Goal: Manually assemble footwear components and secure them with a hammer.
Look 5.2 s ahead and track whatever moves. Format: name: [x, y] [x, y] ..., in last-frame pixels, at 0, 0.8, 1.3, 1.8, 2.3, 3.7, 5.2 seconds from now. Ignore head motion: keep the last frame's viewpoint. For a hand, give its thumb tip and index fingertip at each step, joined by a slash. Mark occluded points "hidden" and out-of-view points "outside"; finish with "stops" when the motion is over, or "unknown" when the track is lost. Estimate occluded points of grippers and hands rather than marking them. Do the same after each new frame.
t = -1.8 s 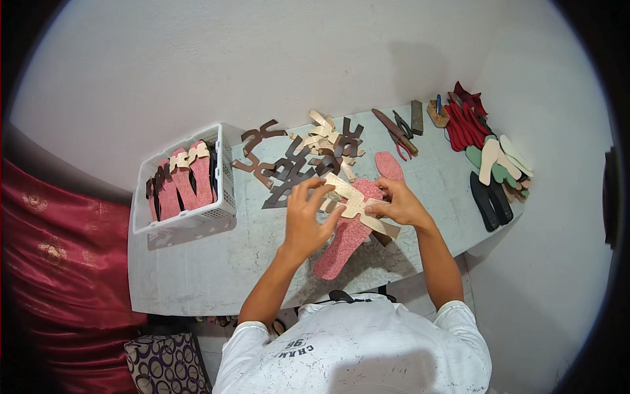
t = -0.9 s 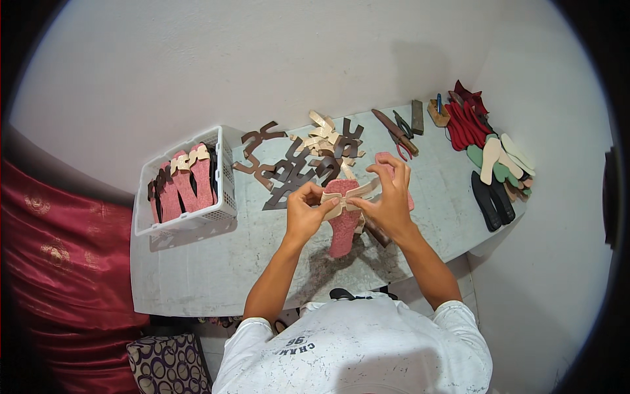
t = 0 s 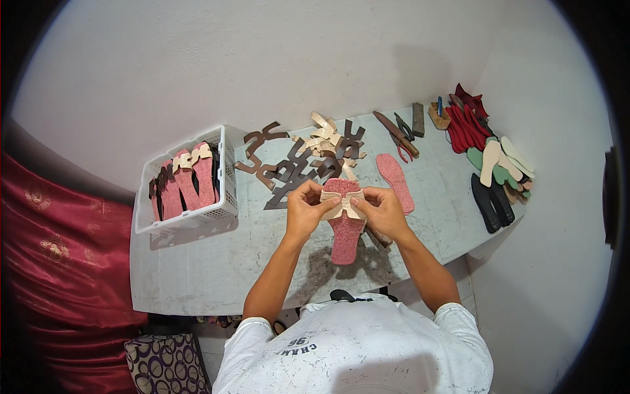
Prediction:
pink insole with tan underside: [345, 225] [349, 220] [352, 236] [349, 243] [344, 227] [345, 221] [335, 211]
cream H-shaped sandal strap: [345, 202] [343, 196] [347, 208] [347, 214] [346, 198] [343, 193] [325, 187]
left hand: [338, 199]/[328, 196] [334, 193]/[316, 194] [339, 205]/[323, 203] [344, 216]/[332, 208] [331, 213]/[320, 202] [334, 196]/[331, 188] [326, 186]/[321, 169]
right hand: [352, 202]/[349, 199] [352, 204]/[360, 187] [356, 215]/[351, 204] [355, 226]/[348, 212] [355, 205]/[352, 196] [352, 201]/[347, 191] [345, 214]/[334, 190]

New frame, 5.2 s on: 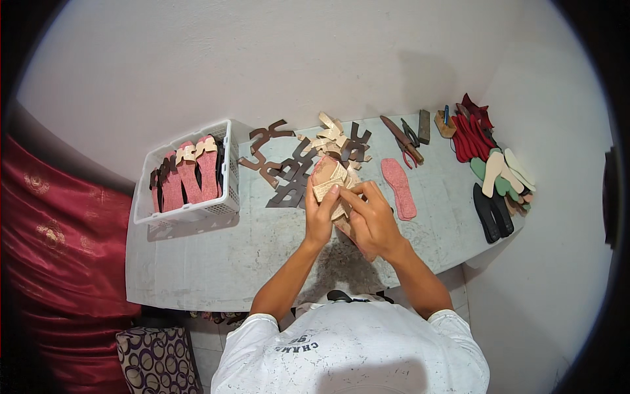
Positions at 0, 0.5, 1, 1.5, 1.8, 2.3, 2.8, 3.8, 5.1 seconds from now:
pink insole with tan underside: [342, 212] [351, 226] [359, 229] [360, 232] [360, 231] [341, 226] [345, 226] [347, 227] [339, 228]
cream H-shaped sandal strap: [333, 187] [343, 197] [345, 203] [347, 206] [347, 204] [341, 197] [342, 199] [344, 201] [339, 203]
left hand: [334, 186]/[329, 169] [339, 193]/[340, 190] [344, 202]/[337, 198] [344, 203]/[339, 206] [346, 200]/[345, 195] [341, 193]/[341, 190] [337, 193]/[334, 186] [344, 209]/[344, 189] [331, 211]/[333, 194]
right hand: [352, 215]/[342, 191] [353, 207]/[351, 193] [357, 210]/[353, 198] [356, 213]/[352, 201] [356, 211]/[352, 199] [346, 206]/[346, 194] [346, 206]/[345, 193] [350, 208]/[348, 193] [481, 207]/[481, 204]

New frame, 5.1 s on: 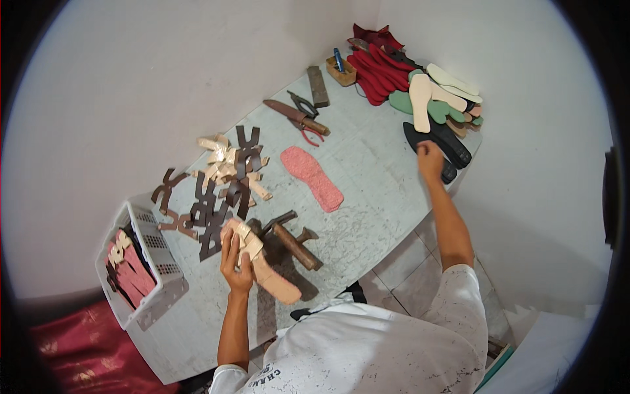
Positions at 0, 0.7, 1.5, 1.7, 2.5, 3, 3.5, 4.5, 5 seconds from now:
pink insole with tan underside: [261, 266] [257, 270] [267, 260] [266, 262] [253, 251] [250, 253] [267, 272] [251, 261] [257, 264]
black rubber outsole: [451, 146] [446, 139] [334, 219] [289, 262] [242, 268] [241, 265] [242, 271] [242, 272] [252, 272]
left hand: [245, 253]/[237, 235] [242, 256]/[233, 239] [252, 246]/[242, 230] [253, 245]/[243, 227] [258, 244]/[249, 226] [255, 239]/[247, 220] [251, 242]/[250, 221] [240, 217]/[236, 199] [241, 216]/[237, 199]
right hand: [421, 147]/[420, 144] [451, 154]/[462, 139] [353, 232]/[343, 204] [308, 243]/[296, 224] [269, 272]/[265, 247] [264, 271]/[260, 252] [254, 265]/[256, 246] [260, 268]/[246, 233] [301, 296]/[272, 261]

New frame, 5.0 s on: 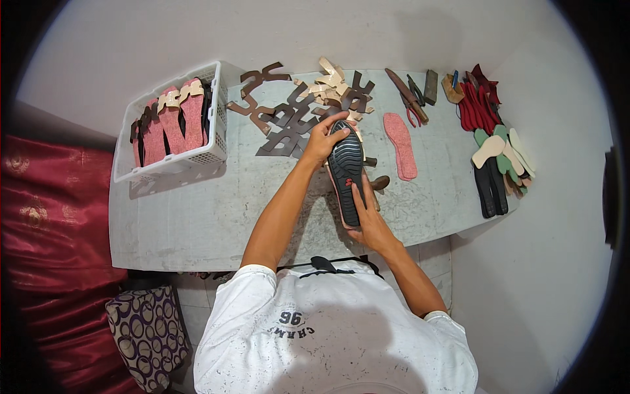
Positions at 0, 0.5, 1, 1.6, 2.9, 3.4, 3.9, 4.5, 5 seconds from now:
wooden-handled hammer: [372, 195] [372, 195] [372, 195] [374, 167] [389, 162] [367, 176] [369, 175] [368, 173] [376, 170]
left hand: [349, 130]/[350, 117] [349, 133]/[351, 121] [349, 132]/[353, 131] [352, 133]/[354, 128] [347, 135]/[352, 128] [350, 137]/[354, 128] [356, 136]/[358, 128] stops
right hand: [346, 235]/[355, 182] [346, 229]/[353, 186] [362, 209]/[373, 180] [372, 178]/[380, 173] [380, 179]/[385, 186] [361, 190]/[369, 192] [363, 187]/[369, 188] [361, 186]/[366, 189] [370, 178]/[376, 183]

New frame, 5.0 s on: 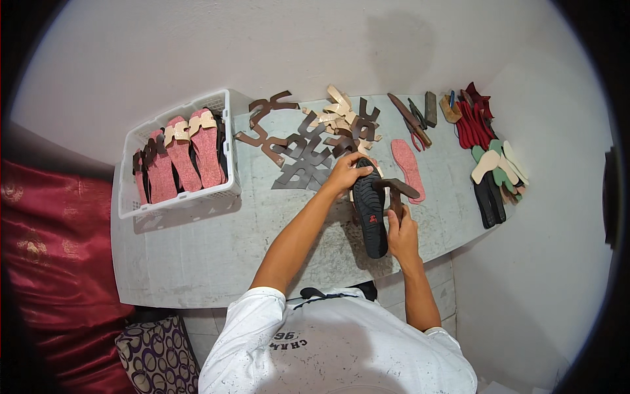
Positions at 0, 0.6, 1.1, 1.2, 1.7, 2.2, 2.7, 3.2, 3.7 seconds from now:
black rubber outsole: [370, 208] [367, 209] [364, 201] [363, 200] [362, 195] [363, 193] [363, 190] [363, 187] [364, 182]
wooden-handled hammer: [396, 202] [395, 201] [394, 214] [398, 204] [387, 205] [387, 206] [391, 210] [402, 215] [417, 211]
left hand: [371, 170]/[373, 163] [371, 171]/[371, 164] [366, 160]/[368, 154] [366, 158]/[367, 152] [366, 155]/[367, 148] [365, 154]/[368, 146] [366, 151]/[368, 144] [364, 148]/[365, 140] [364, 143]/[366, 135]
right hand: [391, 210]/[395, 213] [391, 211]/[396, 214] [389, 220]/[394, 217] [394, 217]/[399, 216] [383, 215]/[390, 218] [382, 216]/[390, 215] [391, 221]/[395, 213] [391, 224]/[396, 223] [400, 222]/[400, 219]

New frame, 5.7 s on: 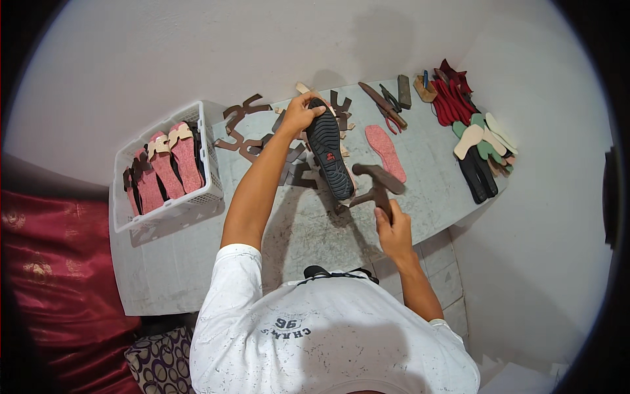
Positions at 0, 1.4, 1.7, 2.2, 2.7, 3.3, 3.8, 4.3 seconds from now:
black rubber outsole: [328, 150] [329, 147] [335, 153] [338, 156] [338, 155] [336, 156] [339, 161] [340, 165]
wooden-handled hammer: [381, 195] [372, 207] [374, 201] [371, 199] [359, 194] [358, 180] stops
left hand: [324, 111]/[325, 104] [324, 108]/[327, 102] [332, 113]/[334, 107] [332, 115]/[334, 108] [333, 117]/[333, 112] [334, 121]/[335, 114] [333, 127]/[333, 121] [336, 130]/[336, 126]
right hand: [376, 210]/[379, 214] [367, 219]/[373, 222] [369, 217]/[373, 218] [369, 214]/[374, 215] [359, 210]/[365, 212] [359, 195]/[366, 199] [358, 196]/[366, 199] [355, 194]/[362, 195]

